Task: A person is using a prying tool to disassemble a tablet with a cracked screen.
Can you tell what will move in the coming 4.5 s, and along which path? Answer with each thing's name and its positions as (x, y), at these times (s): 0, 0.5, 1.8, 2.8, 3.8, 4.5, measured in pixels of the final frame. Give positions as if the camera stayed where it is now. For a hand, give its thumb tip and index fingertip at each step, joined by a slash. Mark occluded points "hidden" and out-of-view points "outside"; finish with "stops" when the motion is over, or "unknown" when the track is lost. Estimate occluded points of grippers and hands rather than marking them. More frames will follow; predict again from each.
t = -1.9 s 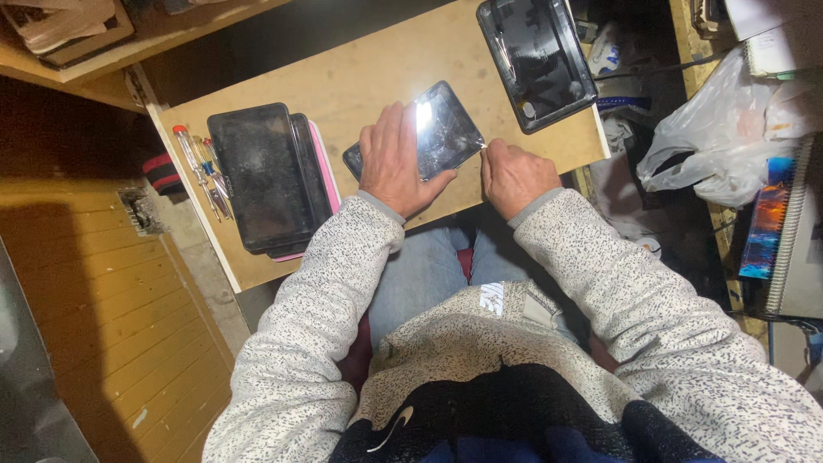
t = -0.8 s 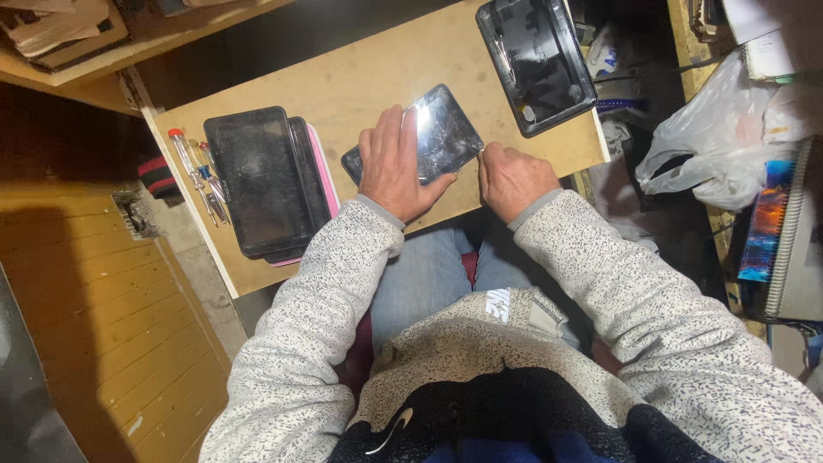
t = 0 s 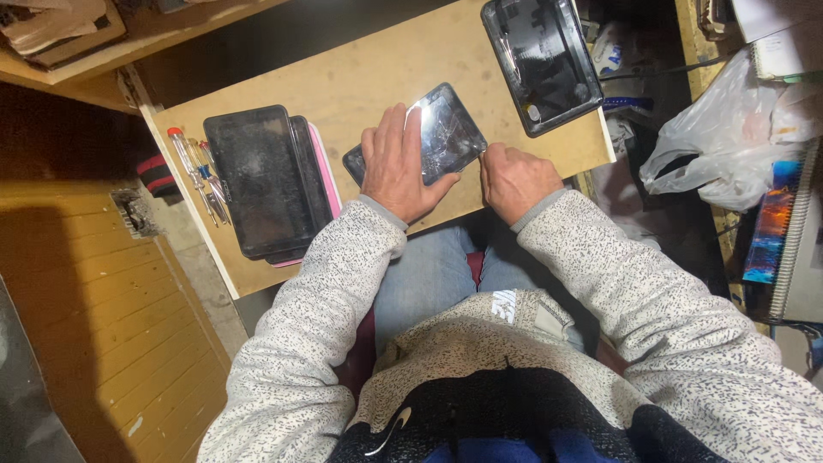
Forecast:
thin metal prying tool: (485, 153) (486, 147) (483, 125) (480, 128) stops
left hand: (462, 177)/(417, 109) (465, 185)/(411, 99) (440, 197)/(387, 148) stops
right hand: (482, 165)/(497, 166) (483, 151)/(502, 158) (483, 132)/(502, 141) (480, 134)/(499, 144) (476, 140)/(496, 150) (483, 142)/(496, 149)

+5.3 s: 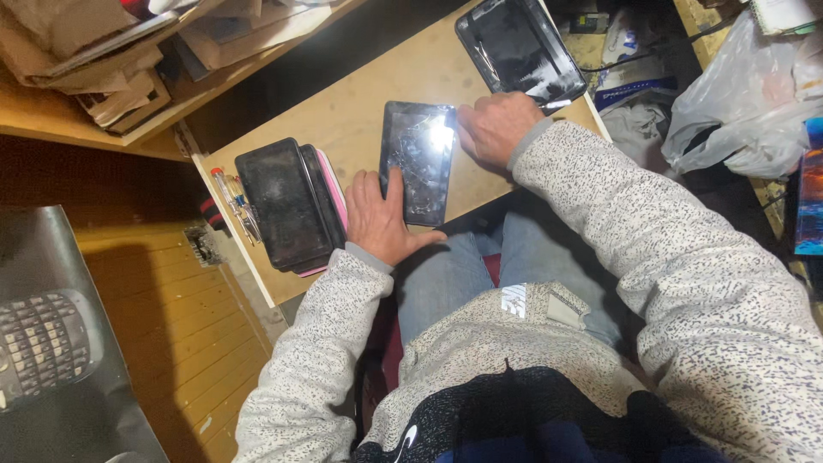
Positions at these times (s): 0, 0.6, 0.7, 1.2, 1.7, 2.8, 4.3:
thin metal prying tool: (495, 114) (497, 110) (493, 112) (492, 114) (497, 115) (498, 124) (500, 136)
left hand: (443, 241)/(394, 169) (463, 232)/(415, 150) (462, 231)/(415, 151) (462, 226)/(409, 146) stops
right hand: (460, 128)/(480, 127) (451, 130)/(473, 120) (449, 130)/(473, 121) (448, 128)/(471, 124) (451, 132)/(473, 128) (452, 140)/(473, 137) (452, 150)/(472, 148)

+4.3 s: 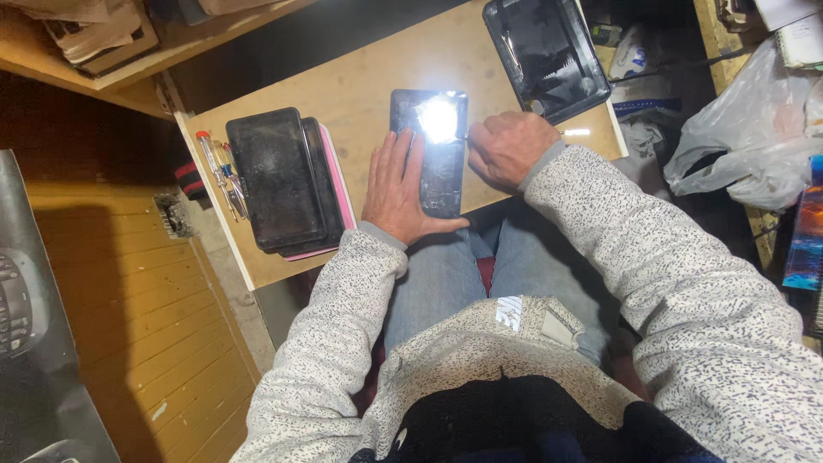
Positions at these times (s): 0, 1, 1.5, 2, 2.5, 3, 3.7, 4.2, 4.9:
thin metal prying tool: (519, 136) (518, 145) (519, 149) (519, 156) (519, 161) (519, 164) (518, 172) (519, 178) (517, 188)
right hand: (467, 144)/(487, 145) (466, 154)/(486, 152) (468, 156)/(488, 156) (467, 164)/(488, 164) (465, 171)/(487, 170) (466, 173)/(488, 170) (465, 179)/(487, 177) (466, 185)/(486, 182) (460, 199)/(483, 191)

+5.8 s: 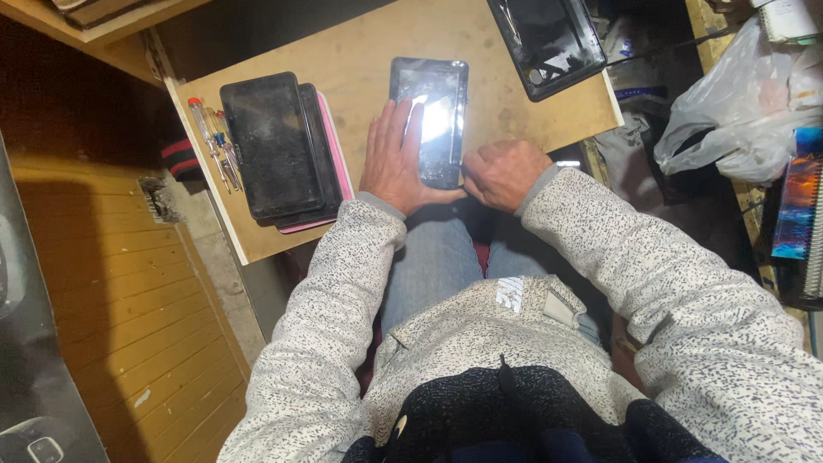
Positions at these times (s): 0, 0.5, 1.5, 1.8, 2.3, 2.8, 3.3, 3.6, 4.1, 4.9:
tablet with cracked screen: (426, 123) (425, 123) (427, 99) (426, 97) (425, 98) (425, 96) (437, 90) (437, 90) (439, 84) (439, 96)
thin metal prying tool: (514, 167) (515, 165) (521, 124) (520, 124) (520, 131) (515, 139) (504, 174) (511, 146) (505, 133) (493, 46)
left hand: (465, 196)/(420, 105) (466, 196)/(420, 105) (454, 171)/(429, 97) (455, 170)/(427, 96) (454, 171)/(426, 98) (456, 167)/(425, 95) (459, 162)/(437, 97) (472, 169)/(485, 110) (469, 157)/(481, 109) (447, 52)/(442, 26)
right hand: (459, 176)/(480, 170) (458, 177)/(481, 170) (455, 170)/(485, 139) (453, 170)/(485, 139) (454, 168)/(483, 143) (461, 169)/(486, 157) (484, 188)/(510, 184) (501, 159)/(520, 157) (501, 139)/(516, 142) (493, 50)/(504, 62)

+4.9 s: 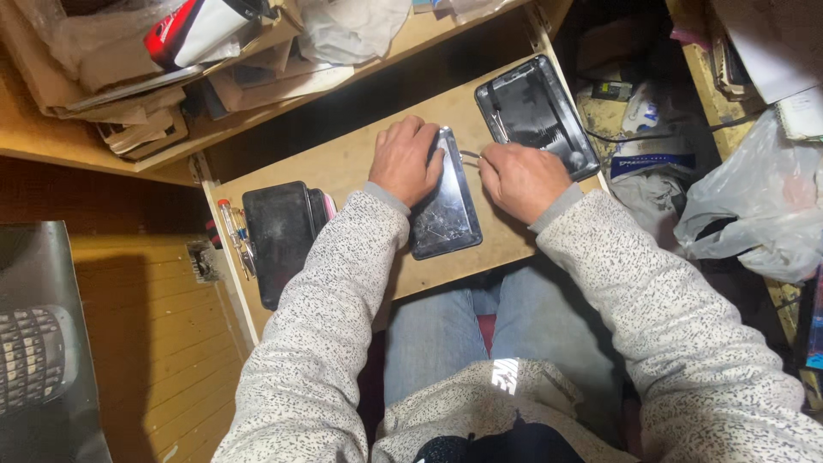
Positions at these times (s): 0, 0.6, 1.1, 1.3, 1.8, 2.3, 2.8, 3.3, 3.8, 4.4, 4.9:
thin metal prying tool: (481, 157) (498, 140) (486, 165) (491, 159) (539, 136) (538, 137) (532, 142) (526, 147) (534, 109) (512, 87) (527, 105)
left hand: (443, 155)/(439, 131) (448, 160)/(431, 133) (460, 212)/(407, 145) (465, 239)/(423, 155) (485, 209)/(437, 139) (484, 210)/(436, 145) (484, 210)/(436, 147) (483, 212)/(435, 148) (480, 209)/(435, 150) (475, 211)/(436, 153) (472, 218)/(437, 155)
right hand: (480, 163)/(494, 169) (467, 138)/(485, 145) (484, 159)/(495, 156) (488, 163)/(497, 160) (497, 141)/(510, 145) (498, 148)/(513, 148) (496, 157)/(509, 157) (499, 159)/(502, 142) (488, 126)/(500, 134) (478, 130)/(498, 141) (485, 140)/(487, 143)

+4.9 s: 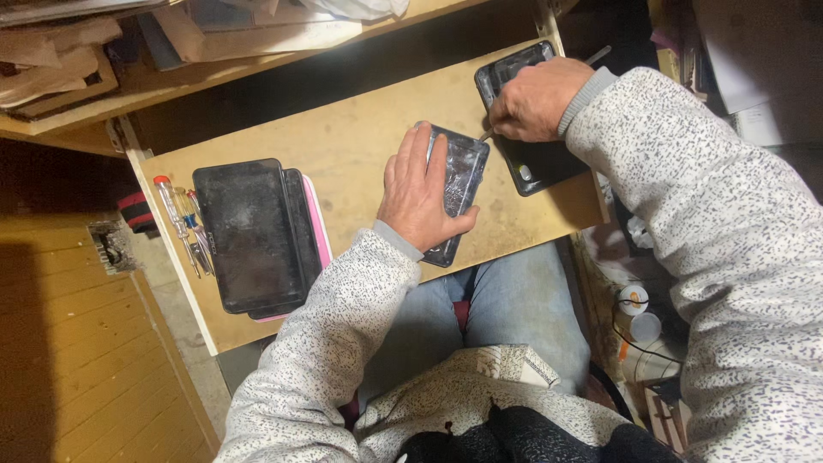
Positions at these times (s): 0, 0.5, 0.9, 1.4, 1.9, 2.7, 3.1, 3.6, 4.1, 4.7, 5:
thin metal prying tool: (543, 95) (552, 111) (543, 102) (538, 89) (552, 122) (503, 163) (488, 173) (487, 177) (475, 199) (464, 224) (457, 246)
left hand: (473, 210)/(443, 140) (472, 210)/(442, 140) (471, 210)/(442, 141) (471, 212)/(443, 139) (465, 212)/(449, 138) (463, 215)/(445, 134) (462, 212)/(446, 137) (434, 284)/(422, 198) (443, 279)/(420, 200) stops
right hand: (496, 128)/(492, 131) (501, 129)/(520, 140) (505, 127)/(526, 133) (494, 134)/(500, 142) (497, 150)/(498, 142) (502, 166)/(509, 170) (489, 178)/(499, 184) (488, 181)/(505, 188) (471, 204)/(492, 206) (461, 233)/(481, 232) (449, 259)/(474, 250)

